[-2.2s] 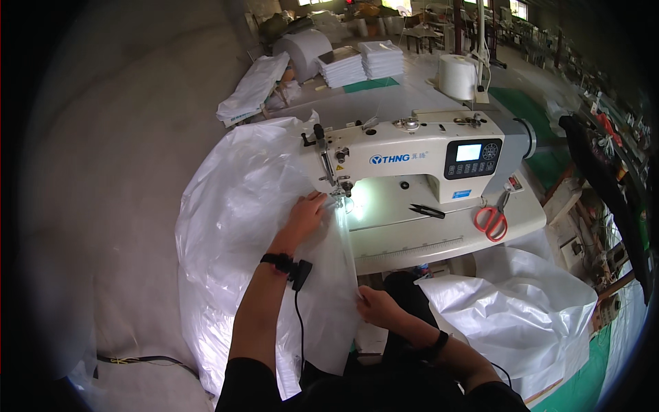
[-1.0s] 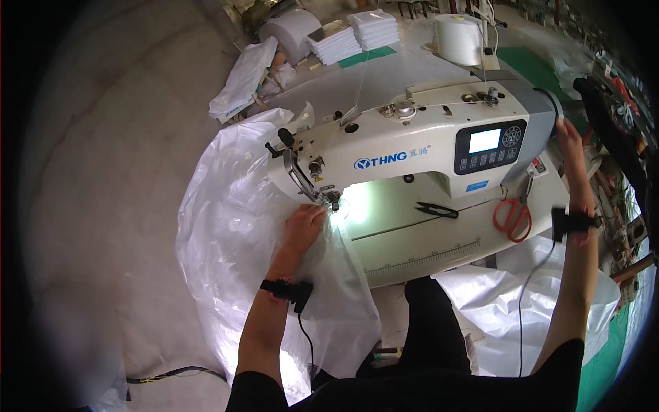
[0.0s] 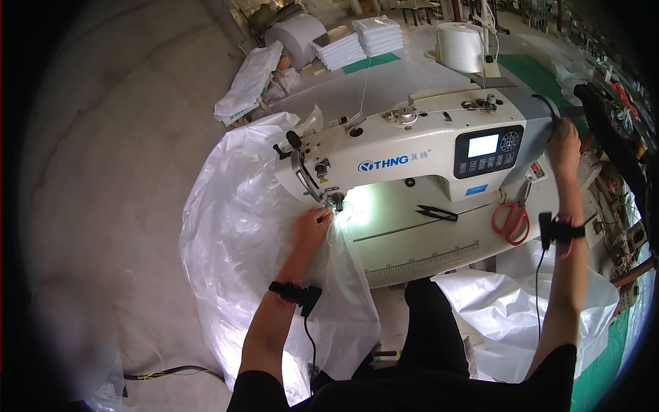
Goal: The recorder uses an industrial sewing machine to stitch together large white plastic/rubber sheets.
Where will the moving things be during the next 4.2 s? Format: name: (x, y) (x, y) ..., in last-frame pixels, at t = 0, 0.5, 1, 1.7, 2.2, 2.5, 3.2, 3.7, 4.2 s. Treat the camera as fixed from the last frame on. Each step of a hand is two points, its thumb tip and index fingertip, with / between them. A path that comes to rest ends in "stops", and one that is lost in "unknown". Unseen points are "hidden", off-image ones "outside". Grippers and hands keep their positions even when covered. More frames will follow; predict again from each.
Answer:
large translucent white plastic sheet: (263, 237) (262, 238) (259, 238) (259, 240) (258, 237) (260, 236) (255, 243) (256, 253) (260, 253)
left hand: (331, 216)/(329, 212) (330, 220)/(327, 218) (331, 215)/(331, 212) (323, 213)/(323, 211) (328, 207)/(328, 200) (333, 207)/(332, 196) (327, 223)/(323, 207) (338, 268)/(335, 254) (367, 275)/(366, 275)
right hand: (554, 124)/(562, 114) (355, 264)/(363, 252) (357, 259)/(359, 246) (360, 257)/(358, 244) (361, 266)/(357, 253) (361, 270)/(357, 254) (352, 279)/(352, 259) (364, 277)/(366, 258) (361, 256)/(363, 245)

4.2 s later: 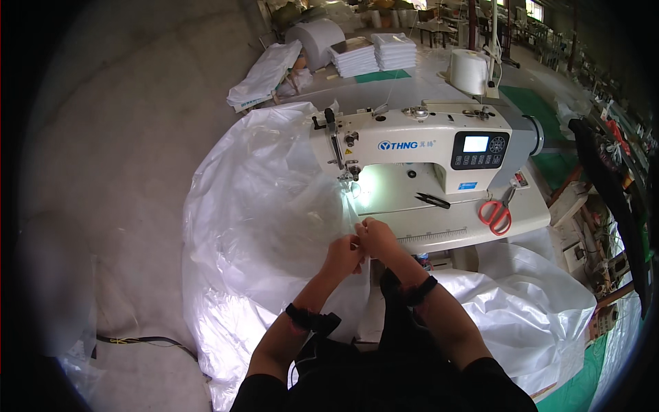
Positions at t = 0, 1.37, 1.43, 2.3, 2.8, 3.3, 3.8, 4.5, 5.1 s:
large translucent white plastic sheet: (270, 216) (259, 214) (260, 214) (270, 203) (262, 199) (262, 203) (268, 205) (275, 210) (277, 214)
black thread snips: (433, 200) (433, 200) (433, 200) (349, 197) (347, 190) (361, 194) (417, 193) (424, 197) (424, 197)
left hand: (366, 247)/(364, 249) (320, 188)/(320, 175) (325, 185)/(325, 172) (335, 195)/(332, 197) (330, 197)/(331, 200) (304, 179)/(302, 179) (282, 238)/(266, 220) (308, 263)/(299, 245) (340, 321)/(337, 316)
right hand: (361, 231)/(363, 224) (367, 244)/(369, 236) (383, 239)/(383, 230) (355, 207)/(359, 205) (356, 204)/(357, 199) (365, 202)/(372, 201) (417, 208)/(428, 199) (344, 305)/(340, 308) (348, 304)/(341, 298)

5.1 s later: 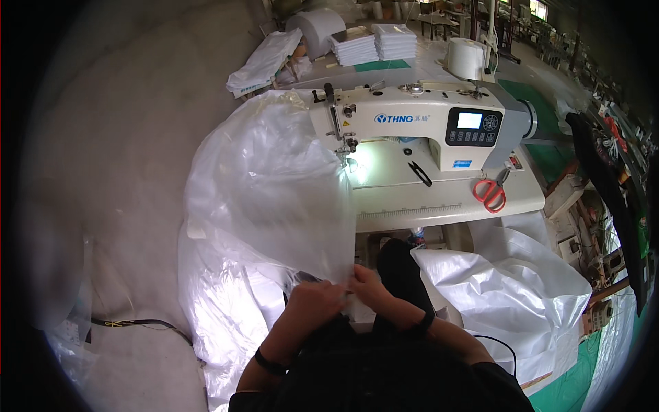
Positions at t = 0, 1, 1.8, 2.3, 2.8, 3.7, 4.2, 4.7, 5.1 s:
large translucent white plastic sheet: (276, 185) (267, 197) (264, 198) (269, 207) (275, 204) (266, 195) (269, 185) (265, 169) (262, 163)
left hand: (336, 293)/(332, 287) (214, 236)/(214, 225) (193, 292)/(196, 292) (312, 296)/(313, 274) (343, 298)/(336, 272) (278, 285)/(279, 275) (232, 270)/(233, 256) (234, 234)/(238, 219) (238, 213)/(241, 199)
right hand: (344, 278)/(336, 272) (361, 279)/(358, 282) (336, 288)/(330, 288) (360, 288)/(350, 281) (358, 285)/(351, 274) (368, 295)/(369, 271) (360, 277)/(360, 255) (354, 234)/(354, 219) (353, 204)/(353, 189)

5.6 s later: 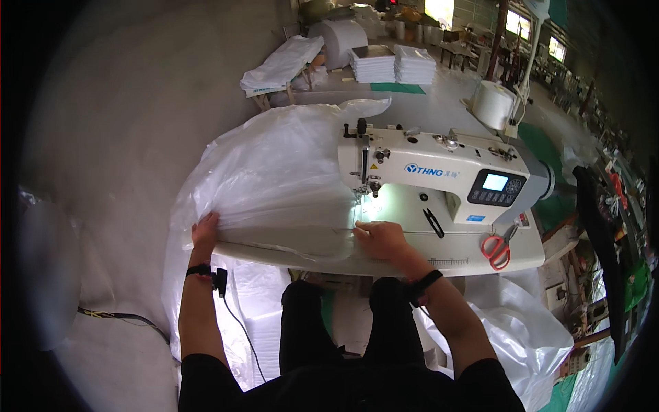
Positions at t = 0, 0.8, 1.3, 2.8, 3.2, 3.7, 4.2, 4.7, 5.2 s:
large translucent white plastic sheet: (270, 185) (283, 177) (279, 178) (273, 185) stops
left hand: (213, 226)/(216, 214) (354, 225)/(354, 223) (352, 223)/(348, 219) (352, 227)/(361, 222) (356, 231)/(362, 223) (358, 217)/(353, 215) (356, 220)/(347, 214) (348, 228)/(357, 219) (347, 218)/(356, 211)
right hand: (363, 231)/(358, 222) (367, 222)/(371, 224) (360, 221)/(369, 222) (367, 234)/(369, 231) (369, 225)/(368, 221) (362, 217)/(366, 222) (368, 230)/(362, 222) (370, 231)/(364, 219) (370, 227)/(365, 212)

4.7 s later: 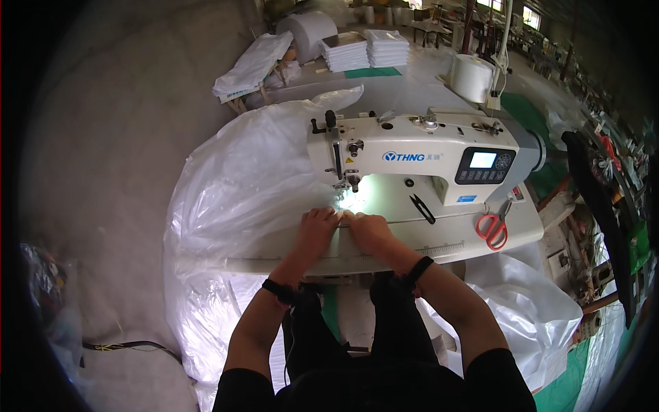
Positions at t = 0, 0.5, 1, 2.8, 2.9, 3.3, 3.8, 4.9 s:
large translucent white plastic sheet: (247, 188) (247, 189) (247, 186) (269, 181) (254, 191) (197, 254) (209, 256) (241, 267)
left hand: (332, 226)/(340, 215) (329, 216)/(338, 207) (329, 210)/(338, 200) (227, 190)/(224, 185) (203, 203)/(204, 197) (125, 336)/(126, 337) (189, 236)/(182, 226) (210, 223)/(197, 208)
right hand: (355, 225)/(348, 214) (355, 222)/(348, 207) (352, 220)/(352, 211) (360, 323)/(359, 333) (348, 321)/(350, 330) (293, 315)/(290, 320) (316, 312)/(310, 306) (334, 329)/(342, 316)

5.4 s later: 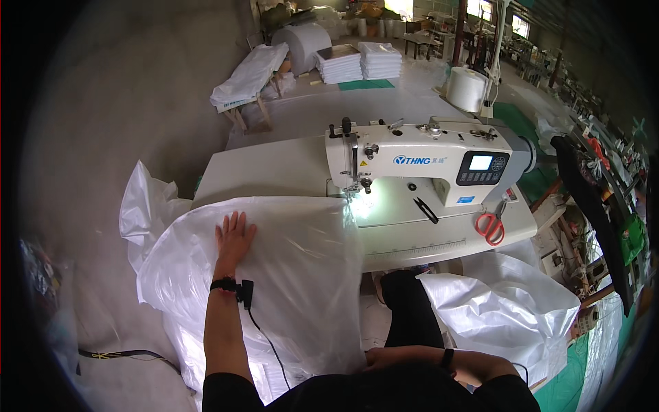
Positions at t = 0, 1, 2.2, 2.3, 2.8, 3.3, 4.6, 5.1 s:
large translucent white plastic sheet: (263, 273) (262, 269) (264, 270) (261, 268) (255, 245) (252, 245) (289, 204) (301, 212)
left hand: (254, 227)/(242, 213) (343, 299)/(338, 300) (269, 261)/(263, 246) (250, 249)/(240, 234) (251, 212)/(242, 201) (235, 260)/(224, 247) (226, 219)/(224, 204) (257, 242)/(249, 229)
right hand: (359, 375)/(355, 372) (353, 310)/(348, 305) (363, 275)/(363, 251) (358, 262)/(357, 241) (351, 226)/(350, 210) (328, 292)/(331, 291) (338, 351)/(335, 351) (338, 340)/(337, 340)

